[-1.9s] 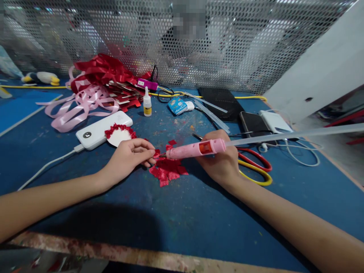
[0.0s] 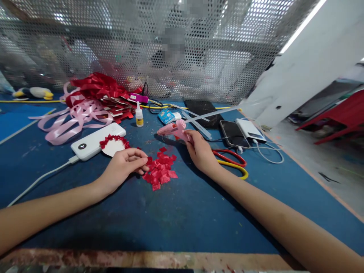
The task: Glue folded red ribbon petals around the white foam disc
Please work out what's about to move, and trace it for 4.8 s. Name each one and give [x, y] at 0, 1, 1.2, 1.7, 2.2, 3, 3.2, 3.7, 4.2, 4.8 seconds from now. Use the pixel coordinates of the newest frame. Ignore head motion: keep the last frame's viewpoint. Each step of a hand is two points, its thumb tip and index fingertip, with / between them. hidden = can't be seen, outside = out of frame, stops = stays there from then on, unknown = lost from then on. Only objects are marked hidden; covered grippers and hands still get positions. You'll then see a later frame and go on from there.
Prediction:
pink hot glue gun: [176, 130] [175, 133] [183, 138] [183, 138] [183, 138] [183, 138] [183, 138] [183, 138] [174, 129] [175, 130]
scissors with red and yellow handles: [221, 159] [221, 159] [223, 157] [224, 165] [265, 195] [306, 192] stops
small red ribbon petal: [150, 161] [149, 163] [151, 166] [151, 166] [150, 167] [152, 168] [152, 168] [153, 167] [153, 165] [152, 163]
left hand: [149, 158]/[147, 158] [151, 161]/[148, 161] [151, 163]/[148, 162] [152, 164]/[148, 162] [150, 165]/[148, 162] [153, 165]/[149, 163] [152, 166]/[150, 164] [153, 164]/[151, 165] [153, 162]/[150, 164] [152, 160]/[149, 162]
right hand: [187, 142]/[182, 133] [184, 150]/[181, 138] [208, 161]/[203, 158] [250, 193]/[243, 190] [302, 238]/[282, 226] [231, 159]/[239, 143] [231, 160]/[242, 143] [187, 160]/[192, 150] [183, 146]/[183, 142] [187, 145]/[186, 140]

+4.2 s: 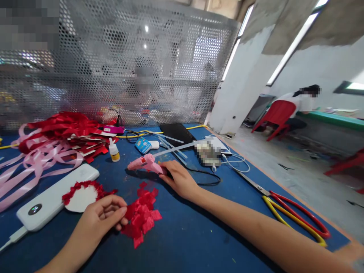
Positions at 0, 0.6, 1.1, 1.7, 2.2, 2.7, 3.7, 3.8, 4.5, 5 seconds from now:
small red ribbon petal: [129, 210] [128, 208] [125, 200] [128, 206] [133, 212] [134, 211] [135, 214] [135, 214] [135, 215] [134, 217]
left hand: [127, 207]/[126, 209] [127, 204]/[125, 206] [124, 196]/[122, 197] [128, 204]/[126, 203] [133, 214]/[130, 214] [131, 215]/[130, 214] [130, 218]/[134, 221] [130, 219]/[133, 220] [129, 220]/[132, 211] [128, 222]/[131, 213]
right hand: [161, 176]/[159, 171] [163, 175]/[161, 170] [168, 174]/[167, 180] [146, 207]/[145, 209] [139, 220]/[136, 218] [138, 219]/[136, 217] [140, 219]/[137, 218] [140, 219]/[138, 218] [141, 220]/[138, 220] [140, 221]/[139, 223]

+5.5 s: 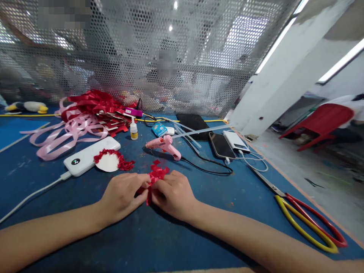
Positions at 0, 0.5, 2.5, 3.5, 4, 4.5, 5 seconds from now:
white foam disc edged with red petals: [108, 162] [108, 162] [111, 159] [98, 149] [95, 147] [98, 147] [96, 149]
left hand: [145, 187]/[149, 182] [148, 193]/[153, 193] [121, 162]/[123, 143] [106, 153]/[102, 135] [108, 157]/[108, 159] [109, 156]/[113, 157] [151, 162]/[149, 164]
right hand: [155, 188]/[158, 192] [151, 193]/[156, 203] unknown

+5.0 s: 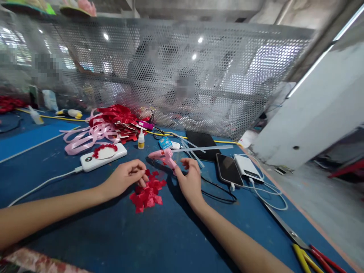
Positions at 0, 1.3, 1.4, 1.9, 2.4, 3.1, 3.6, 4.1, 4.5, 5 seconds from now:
pink hot glue gun: [165, 156] [165, 156] [165, 156] [165, 156] [165, 157] [180, 160] [172, 169] stops
small red ribbon petal: hidden hidden [149, 186] [148, 176] [146, 172] [143, 167] stops
left hand: [146, 170]/[145, 172] [146, 185]/[152, 187] [147, 184]/[152, 185] [147, 176]/[146, 171] [145, 170]/[144, 169] [143, 165]/[142, 164] stops
right hand: [178, 166]/[179, 162] [155, 190]/[155, 195] [155, 191]/[153, 194] [164, 179]/[162, 179] [170, 170]/[169, 161] [169, 167]/[177, 164] [173, 169]/[172, 169] stops

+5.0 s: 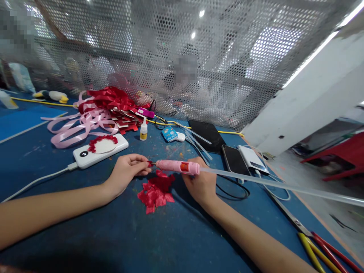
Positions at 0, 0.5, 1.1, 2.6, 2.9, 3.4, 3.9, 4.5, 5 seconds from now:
pink hot glue gun: [182, 167] [181, 167] [183, 153] stops
small red ribbon petal: [150, 164] [150, 164] [151, 164] [159, 186] [159, 186] [160, 183] [160, 185] stops
left hand: [151, 162]/[148, 161] [150, 161]/[147, 161] [151, 162]/[148, 162] [157, 186]/[157, 184] [157, 186]/[157, 184] [155, 183]/[158, 174] [155, 183]/[158, 172] [155, 183]/[158, 172] [154, 185]/[159, 181]
right hand: [185, 166]/[183, 166] [186, 166]/[184, 166] [183, 160]/[183, 155] [163, 188]/[159, 184] [163, 187]/[160, 186] [164, 185]/[161, 185] [164, 186]/[162, 187] [164, 186]/[162, 187] [164, 189]/[163, 191]

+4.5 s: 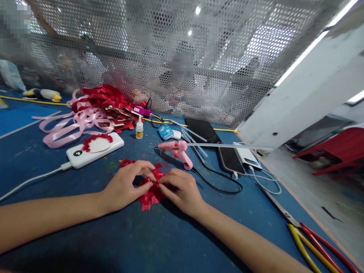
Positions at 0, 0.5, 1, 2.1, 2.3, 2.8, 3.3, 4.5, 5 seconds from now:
small red ribbon petal: [155, 182] [155, 184] [157, 184] [151, 183] [150, 182] [151, 183] [150, 182] [155, 190] [156, 193]
left hand: [151, 180]/[153, 169] [149, 182]/[154, 178] [151, 187]/[157, 186] [150, 183]/[155, 179] [149, 183]/[154, 179] [149, 184]/[154, 178] [149, 183]/[154, 178] [151, 188]/[156, 187] [152, 191]/[157, 191]
right hand: [159, 183]/[158, 184] [159, 186]/[159, 188] [160, 187]/[160, 192] [150, 235]/[153, 237] outside unknown

